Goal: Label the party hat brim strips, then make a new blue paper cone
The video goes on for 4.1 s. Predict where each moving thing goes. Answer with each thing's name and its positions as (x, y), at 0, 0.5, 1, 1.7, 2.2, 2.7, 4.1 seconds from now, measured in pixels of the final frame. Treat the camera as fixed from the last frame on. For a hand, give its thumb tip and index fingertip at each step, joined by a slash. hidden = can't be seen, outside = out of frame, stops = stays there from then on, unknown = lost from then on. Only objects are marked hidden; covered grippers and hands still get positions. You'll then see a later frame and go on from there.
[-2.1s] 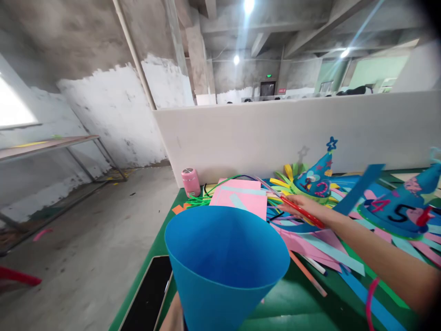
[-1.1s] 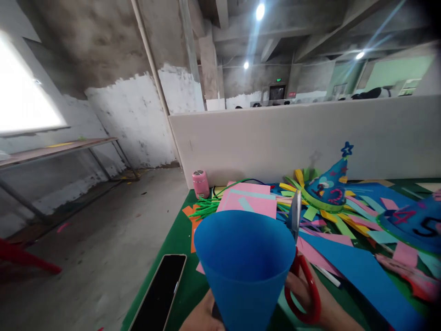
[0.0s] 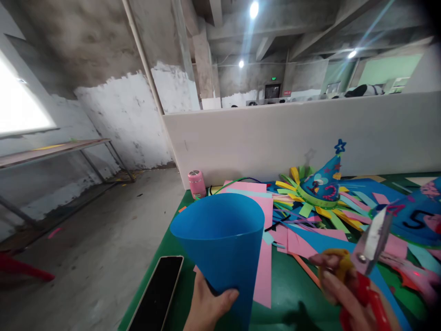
blue paper cone: (224, 253) (213, 245) (202, 238) hidden hidden (184, 253) (226, 230)
red and yellow scissors: (358, 271) (404, 287) (375, 294) hidden hidden hidden (283, 236)
curved blue paper offcut: (348, 257) (348, 257) (348, 257) hidden hidden (304, 240) (304, 240)
right hand: (323, 272)/(323, 261) (386, 285)/(404, 282) (364, 304)/(387, 301) unknown

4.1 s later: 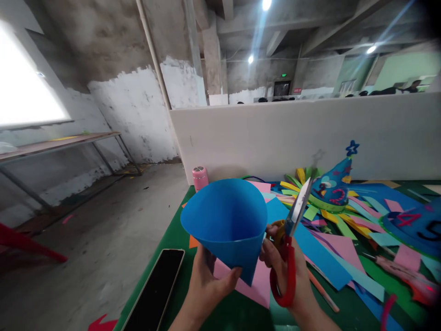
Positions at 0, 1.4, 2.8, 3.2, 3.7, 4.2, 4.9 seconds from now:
blue paper cone: (227, 228) (232, 236) (246, 255) (247, 258) (247, 260) (245, 261) (226, 243)
red and yellow scissors: (286, 239) (271, 233) (291, 243) (294, 246) (301, 248) (301, 249) (313, 245)
left hand: (240, 262)/(215, 224) (242, 240)/(216, 225) (242, 263)/(223, 233) (242, 255)/(222, 240) (237, 256)/(221, 248) (236, 255)/(216, 249) (221, 244)/(200, 236)
right hand: (266, 238)/(269, 234) (252, 238)/(258, 226) (266, 249)/(272, 226) (269, 254)/(275, 227) (273, 256)/(273, 230) (275, 253)/(273, 232) (300, 256)/(298, 238)

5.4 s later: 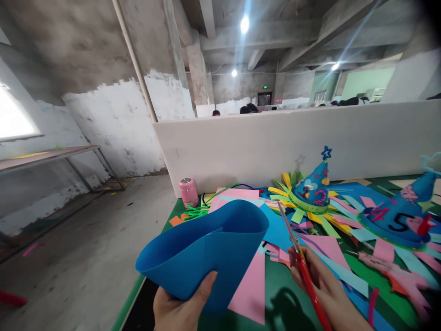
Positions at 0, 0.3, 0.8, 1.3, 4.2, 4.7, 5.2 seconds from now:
red and yellow scissors: (299, 253) (298, 254) (296, 253) (297, 253) (295, 265) (298, 261) hidden
right hand: (297, 265)/(293, 248) (298, 268)/(296, 250) (297, 266)/(290, 248) (297, 266)/(290, 250) (289, 277)/(290, 272) (291, 277)/(290, 267) unknown

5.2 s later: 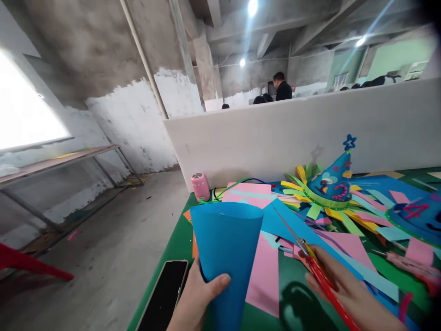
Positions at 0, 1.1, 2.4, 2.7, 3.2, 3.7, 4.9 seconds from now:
blue paper cone: (226, 253) (245, 289) (249, 288) stops
red and yellow scissors: hidden (328, 309) (324, 310) (326, 310) (329, 316) stops
left hand: (229, 267)/(214, 243) (245, 323)/(219, 265) (250, 324)/(224, 268) (249, 322)/(221, 269) (252, 330)/(221, 270) (254, 330)/(219, 270) outside/(219, 268)

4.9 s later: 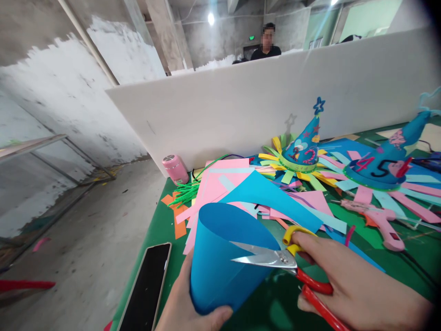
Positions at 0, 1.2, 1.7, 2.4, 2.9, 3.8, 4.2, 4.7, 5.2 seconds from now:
blue paper cone: (226, 257) (225, 258) (224, 257) (225, 257) (225, 256) (220, 252) (222, 250) (223, 248) (224, 253)
red and yellow scissors: (293, 264) (291, 263) (289, 262) (289, 261) (286, 259) (282, 257) (279, 254) (276, 249) (277, 249)
left hand: (227, 295)/(197, 246) (227, 295)/(196, 247) (225, 293)/(194, 246) (224, 291)/(193, 248) (222, 288)/(193, 244) (219, 284)/(191, 241) (220, 281)/(193, 240) (221, 277)/(193, 237) (220, 289)/(202, 233)
right hand: (301, 292)/(294, 265) (298, 290)/(293, 265) (295, 288)/(291, 260) (293, 286)/(294, 269) (288, 284)/(291, 267) (281, 284)/(284, 263) (281, 280)/(288, 265) (278, 275)/(281, 257) (279, 272)/(280, 255)

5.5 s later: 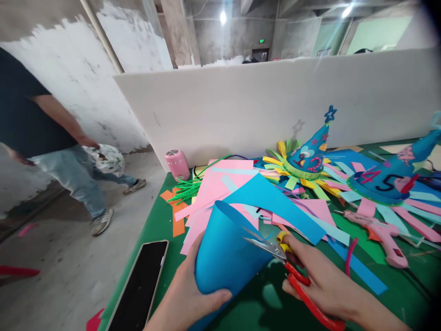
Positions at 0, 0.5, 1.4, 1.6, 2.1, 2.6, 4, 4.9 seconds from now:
blue paper cone: (226, 256) (224, 252) (220, 249) (220, 249) (221, 249) (221, 251) (221, 251) (218, 249)
left hand: (229, 284)/(203, 232) (223, 285)/(198, 232) (219, 279)/(193, 231) (219, 280)/(193, 231) (221, 278)/(194, 231) (222, 283)/(194, 232) (220, 282)/(198, 231) (218, 282)/(191, 230)
right hand: (284, 282)/(284, 260) (285, 283)/(285, 266) (282, 282)/(285, 266) (281, 282)/(286, 269) (281, 278)/(283, 263) (278, 284)/(285, 266) stops

